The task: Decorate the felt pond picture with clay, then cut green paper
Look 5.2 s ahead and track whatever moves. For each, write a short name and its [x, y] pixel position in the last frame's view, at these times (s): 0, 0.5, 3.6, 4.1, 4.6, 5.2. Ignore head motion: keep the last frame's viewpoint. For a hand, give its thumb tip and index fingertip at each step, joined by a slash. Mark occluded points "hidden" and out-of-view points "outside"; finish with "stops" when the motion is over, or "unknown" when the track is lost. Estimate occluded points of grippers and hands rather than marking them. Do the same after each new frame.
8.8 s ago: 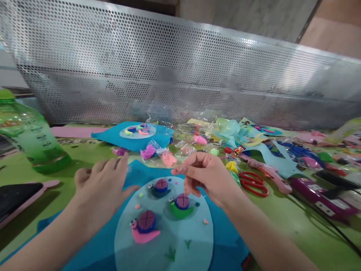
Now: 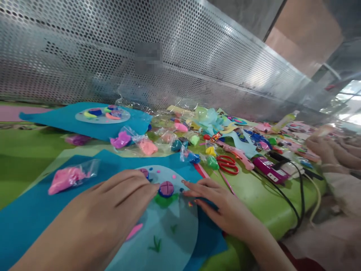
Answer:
tiny pink and yellow clay flower: [190, 204] [190, 205] [176, 187] [179, 196] [175, 208] [173, 212]
left hand: [127, 203]/[161, 191] [132, 207]/[163, 190] unknown
right hand: [198, 201]/[182, 180] [199, 206]/[184, 194] [175, 188]/[171, 174] [181, 200]/[172, 166] [179, 221]/[170, 169] [180, 225]/[171, 169]

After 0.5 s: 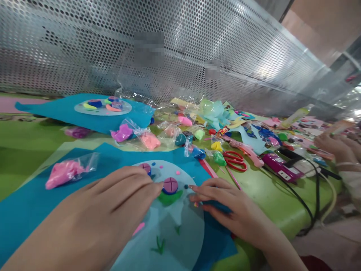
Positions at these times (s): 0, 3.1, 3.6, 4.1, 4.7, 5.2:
tiny pink and yellow clay flower: [196, 204] [181, 186] [187, 198] [182, 212] [180, 217] [179, 214]
right hand: [206, 205]/[189, 192] [181, 187]/[176, 171] [189, 202]/[177, 162] [186, 227]/[175, 166] [188, 231]/[176, 166] [183, 229]/[175, 168]

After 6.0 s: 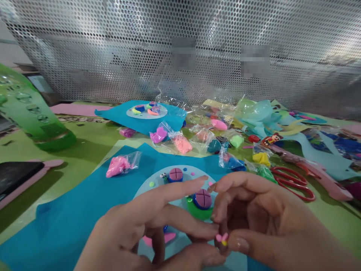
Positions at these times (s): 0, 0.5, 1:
tiny pink and yellow clay flower: [223, 239] [221, 240] [219, 246]
left hand: [215, 241]/[204, 179] [217, 246]/[209, 181] [224, 246]/[209, 187]
right hand: [222, 244]/[221, 191] [220, 249]/[220, 195] [231, 257]/[218, 199]

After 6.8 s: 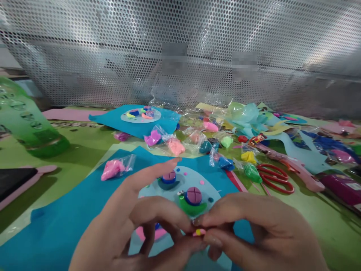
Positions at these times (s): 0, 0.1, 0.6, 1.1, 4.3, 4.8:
tiny pink and yellow clay flower: [199, 233] [199, 232] [201, 230] [201, 227] [206, 239] [203, 238]
left hand: [190, 230]/[191, 191] [190, 233]/[195, 205] [193, 230]/[175, 163] [200, 239]/[174, 161] [204, 223]/[182, 179] [206, 250]/[184, 182]
right hand: [202, 239]/[198, 230] [202, 237]/[200, 234] [201, 225]/[198, 227] [202, 225]/[199, 225] unknown

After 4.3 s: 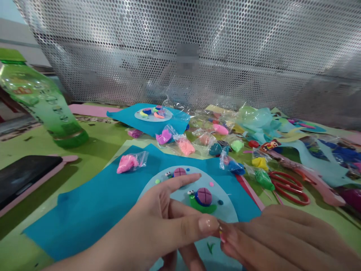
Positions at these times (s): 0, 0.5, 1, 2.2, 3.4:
tiny pink and yellow clay flower: [222, 237] [220, 235] [217, 233] [215, 214] hidden
left hand: [225, 219]/[194, 178] [228, 245]/[196, 181] [231, 241]/[189, 171] unknown

